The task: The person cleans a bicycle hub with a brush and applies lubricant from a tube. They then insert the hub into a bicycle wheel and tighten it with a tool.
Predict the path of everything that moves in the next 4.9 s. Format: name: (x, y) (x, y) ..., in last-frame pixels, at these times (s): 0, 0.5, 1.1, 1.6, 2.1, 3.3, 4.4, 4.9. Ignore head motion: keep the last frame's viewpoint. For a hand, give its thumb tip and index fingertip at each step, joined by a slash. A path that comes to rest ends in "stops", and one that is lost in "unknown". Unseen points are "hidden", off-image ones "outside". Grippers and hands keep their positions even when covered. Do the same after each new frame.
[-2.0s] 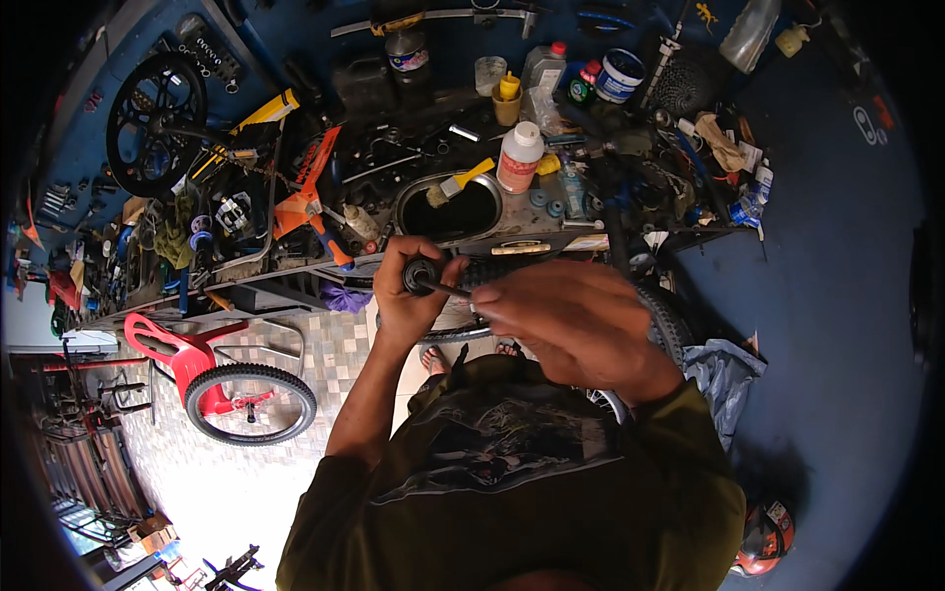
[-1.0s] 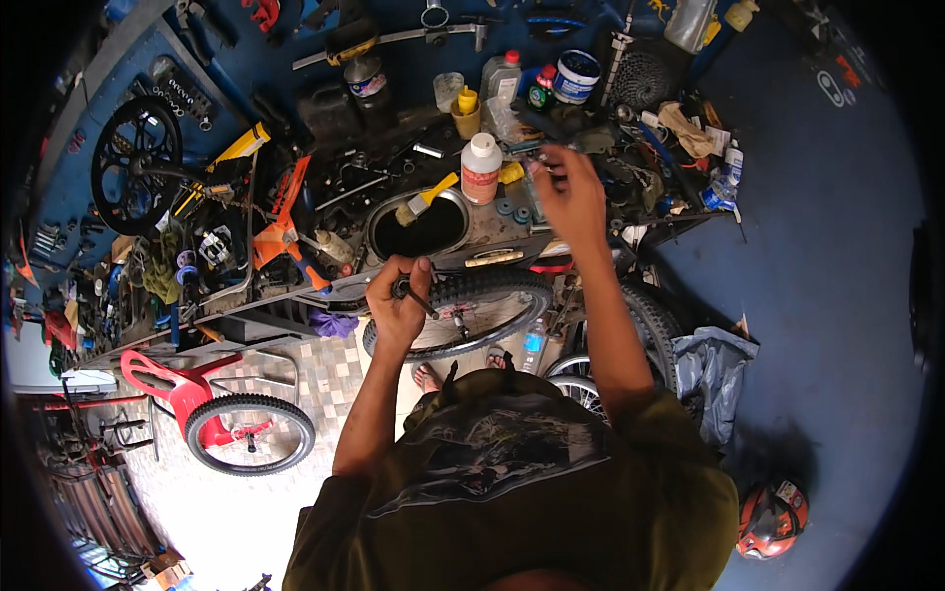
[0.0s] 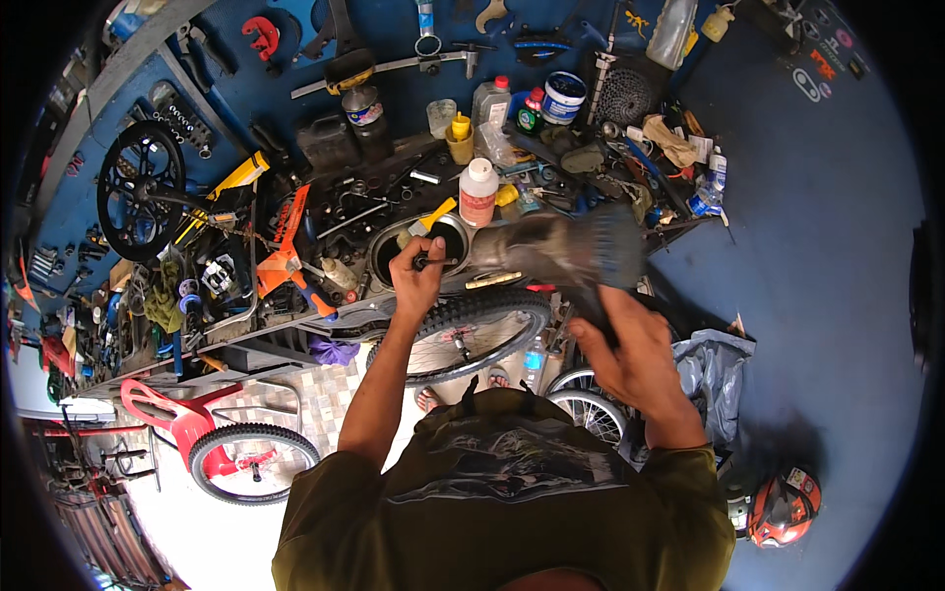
black cylindrical freehub body: (419, 262) (418, 274) (424, 316) (436, 309) (437, 307) (432, 303) (430, 329) (426, 311)
thin steel punch rod: (440, 262) (442, 257) (446, 280) (462, 292) hidden hidden hidden hidden
double-faced hammer with black and blue handle: (579, 278) (588, 273) (562, 186) (564, 226) stops
left hand: (442, 240)/(437, 254) (436, 258)/(432, 269) (442, 298)/(435, 313) (451, 305)/(443, 302) (450, 328)/(435, 291) (454, 323)/(430, 286) (461, 337)/(435, 314) (457, 318)/(429, 296)
right hand: (581, 326)/(599, 273) (581, 312)/(603, 258) (558, 211)/(564, 173) (477, 290)/(475, 268) (467, 317)/(460, 312) (455, 316)/(443, 314) (547, 197)/(555, 187) (443, 337)/(436, 327)

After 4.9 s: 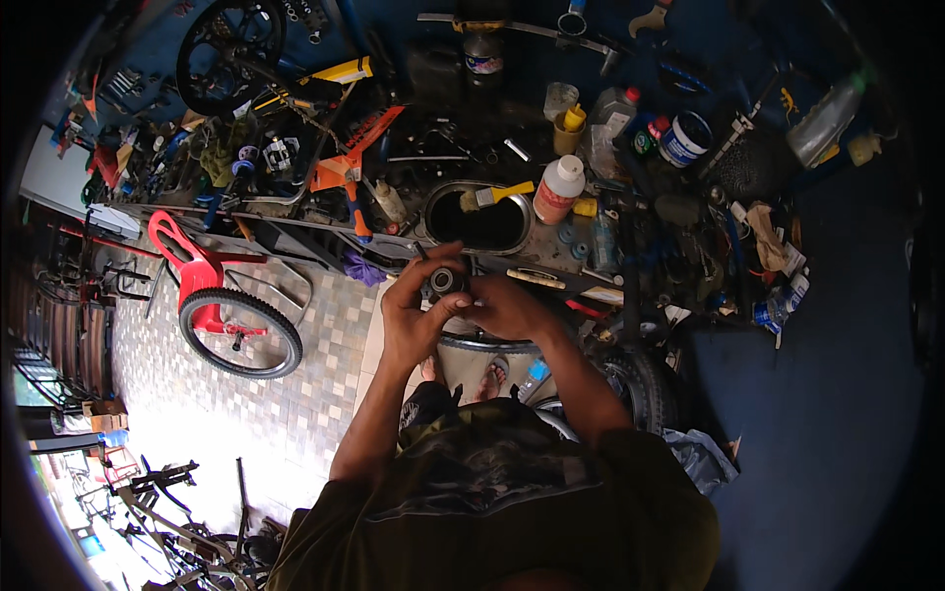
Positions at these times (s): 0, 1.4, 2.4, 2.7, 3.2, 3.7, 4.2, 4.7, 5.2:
black cylindrical freehub body: (446, 279) (309, 231) (398, 329) (331, 346) (238, 401) (273, 427) (314, 398) stops
double-faced hammer with black and blue handle: (631, 251) hidden (634, 231) (651, 232) (204, 377) (236, 403) (291, 393) (296, 398) (297, 388)
left hand: (472, 300)/(457, 266) (322, 249)/(320, 223) (417, 349)/(409, 314) (350, 362)/(334, 332) (250, 401)/(234, 392) (278, 424)/(268, 424) (319, 397)/(311, 397) (310, 397)/(303, 394) (315, 403)/(311, 403)
right hand: (455, 311)/(454, 297) (443, 86)/(448, 83) (623, 233)/(643, 238) (637, 213)/(648, 213) (247, 329)/(247, 317) (256, 395)/(252, 394) (304, 392)/(299, 393) (301, 399)/(296, 398) (304, 389)/(302, 387)

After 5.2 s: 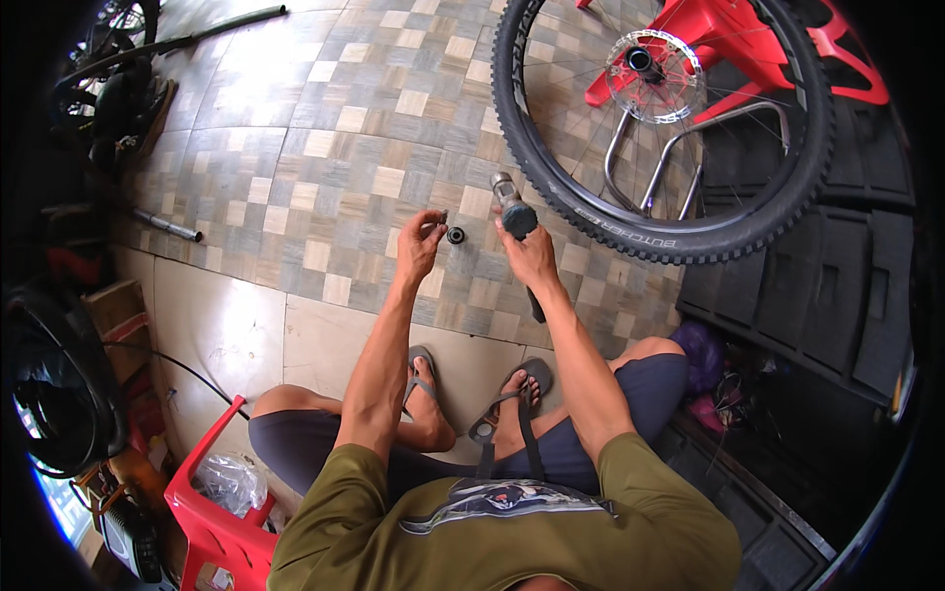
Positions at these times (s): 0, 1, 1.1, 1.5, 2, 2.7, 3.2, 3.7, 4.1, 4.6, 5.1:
black cylindrical freehub body: (456, 235) (456, 236) (457, 236) (456, 237) hidden hidden hidden (457, 235) (478, 233) hidden hidden
double-faced hammer with black and blue handle: (521, 241) (515, 255) (512, 256) (498, 246) (480, 255) (483, 258) (481, 252) (528, 246) (585, 286) hidden hidden
small steel socket: (442, 217) (452, 231) (452, 231) (455, 233) hidden hidden hidden (437, 222) (441, 232) hidden hidden
left hand: (444, 226)/(441, 212) (453, 240)/(455, 228) (452, 239)/(455, 228) (455, 239)/(456, 229) (450, 242)/(452, 234) (450, 247)/(454, 236) (451, 243)/(451, 233) (450, 234)/(438, 222) (473, 237)/(459, 227) unknown
right hand: (497, 228)/(497, 213) (499, 254)/(502, 239) (498, 256)/(501, 241) (485, 248)/(497, 232) (475, 260)/(486, 242) (478, 265)/(490, 252) (477, 258)/(489, 247) (516, 247)/(525, 245) (548, 283)/(556, 278) unknown

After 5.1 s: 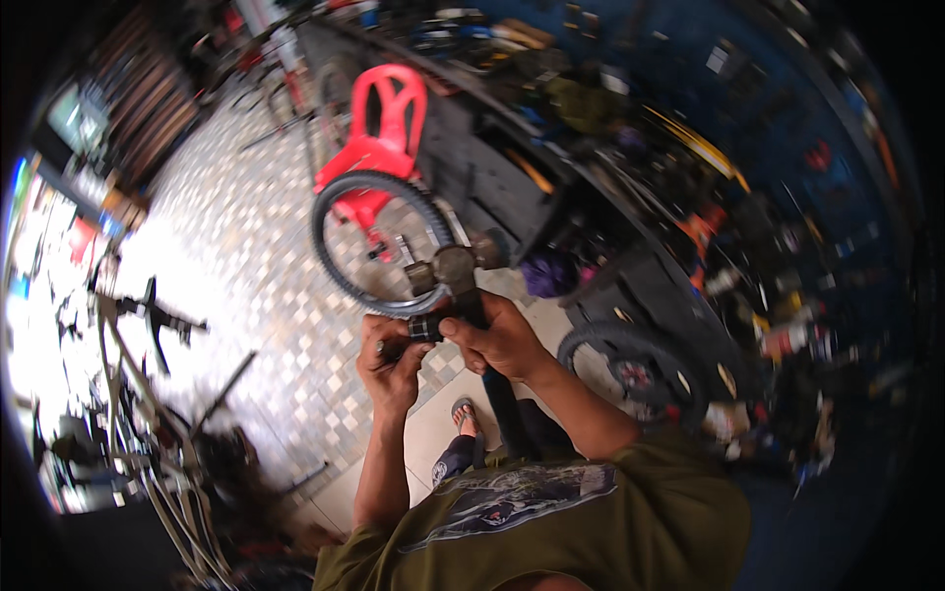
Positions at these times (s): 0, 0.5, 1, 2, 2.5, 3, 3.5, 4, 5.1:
black cylindrical freehub body: (425, 328) (602, 345) (728, 386) (771, 378) (749, 360) (753, 368) (747, 349) (728, 365) (717, 335)
double-faced hammer with black and blue handle: (471, 313) (702, 404) (801, 429) (813, 402) (784, 379) (807, 398) (807, 398) (807, 398) hidden
small steel socket: (388, 350) (546, 342) (704, 368) (762, 365) (741, 371) (743, 376) (735, 374) (715, 387) hidden
left hand: (432, 342)/(410, 330) (583, 351)/(583, 329) (719, 376)/(714, 369) (767, 374)/(766, 368) (743, 349)/(752, 353) (748, 357)/(755, 354) (742, 342)/(742, 342) (729, 361)/(732, 357) (717, 330)/(715, 316)
right hand: (447, 323)/(439, 314) (626, 369)/(619, 350) (743, 405)/(744, 379) (786, 385)/(775, 378) (767, 381)/(781, 372) (774, 371)/(776, 363) (740, 387)/(743, 377) (711, 384)/(718, 369) (745, 261)/(742, 262)

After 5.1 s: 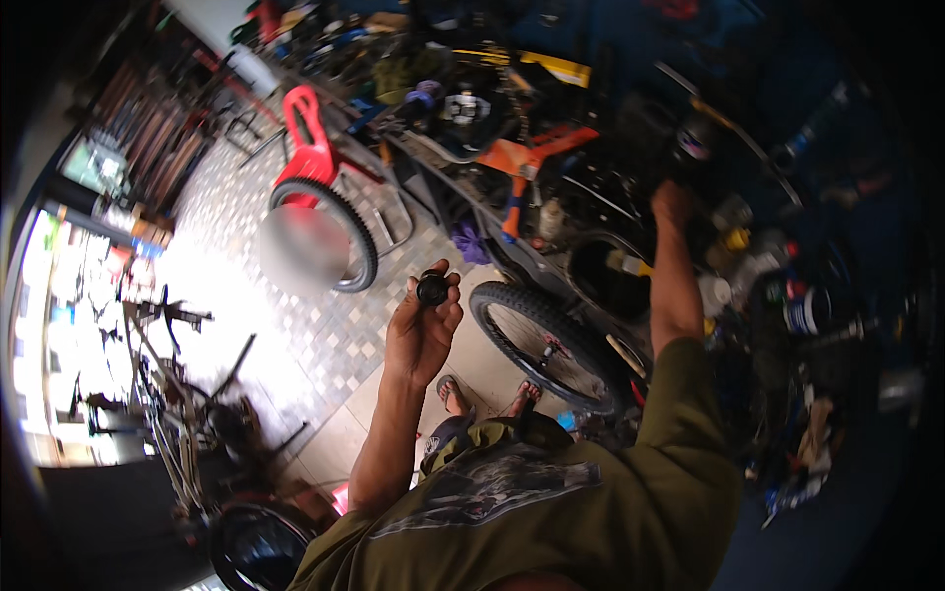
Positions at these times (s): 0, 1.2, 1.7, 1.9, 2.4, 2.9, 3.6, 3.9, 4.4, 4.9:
black cylindrical freehub body: (431, 290) (385, 377) (364, 387) (373, 382) (382, 381) (388, 372) (385, 396) (384, 406) (366, 427) (372, 431)
left hand: (406, 284)/(440, 266) (412, 401)/(378, 362) (392, 410)/(372, 403) (392, 415)/(367, 409) (398, 396)/(374, 406) (401, 385)/(377, 397) (404, 432)/(382, 404) (402, 455)/(377, 427) (386, 468)/(360, 453) (378, 461)/(340, 448)
right hand: (658, 189)/(659, 192) (403, 385)/(393, 352) (377, 392)/(367, 353) (399, 384)/(392, 372) (405, 394)/(395, 384) (401, 396)/(397, 401) (398, 402)/(391, 378) (395, 398)/(390, 381) (396, 419)/(389, 413) (405, 436)/(399, 433)

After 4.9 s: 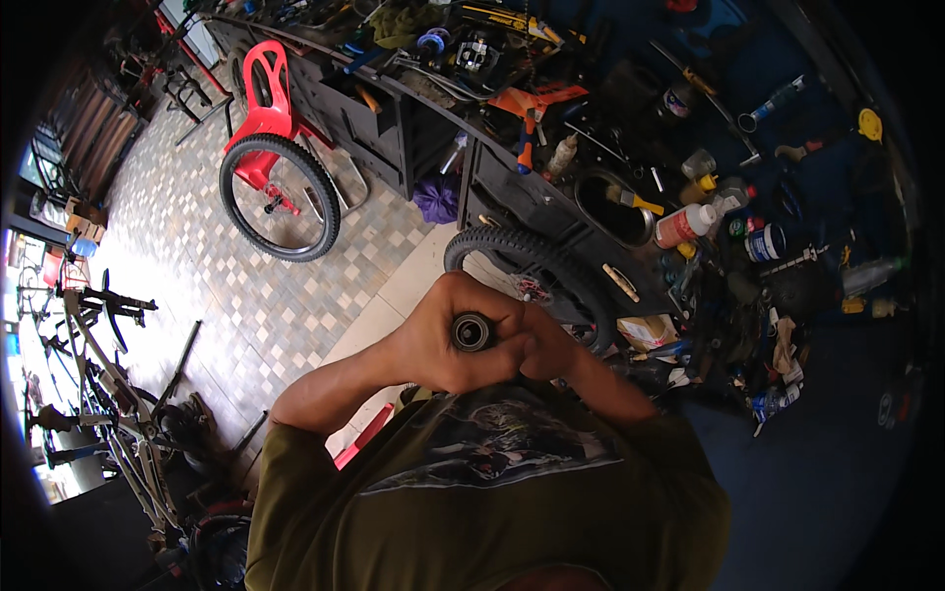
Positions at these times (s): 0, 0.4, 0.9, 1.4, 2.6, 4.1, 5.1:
black cylindrical freehub body: (471, 331) (468, 318) (491, 309) (534, 259) (553, 213) (591, 247) (611, 253)
thin steel punch rod: hidden hidden hidden (569, 261) (637, 246) (645, 280) (618, 253)
left hand: (524, 342)/(465, 343) (517, 327)/(459, 335) (535, 313)/(498, 321) (540, 234)/(552, 252) (533, 191)/(561, 197) (603, 261)/(607, 238) (632, 255)/(618, 254)
right hand: (488, 344)/(476, 344) (477, 346)/(469, 354) (485, 330)/(475, 328) (572, 285)/(551, 278) (629, 252)/(636, 238) (635, 286)/(650, 271) (697, 290)/(715, 277)

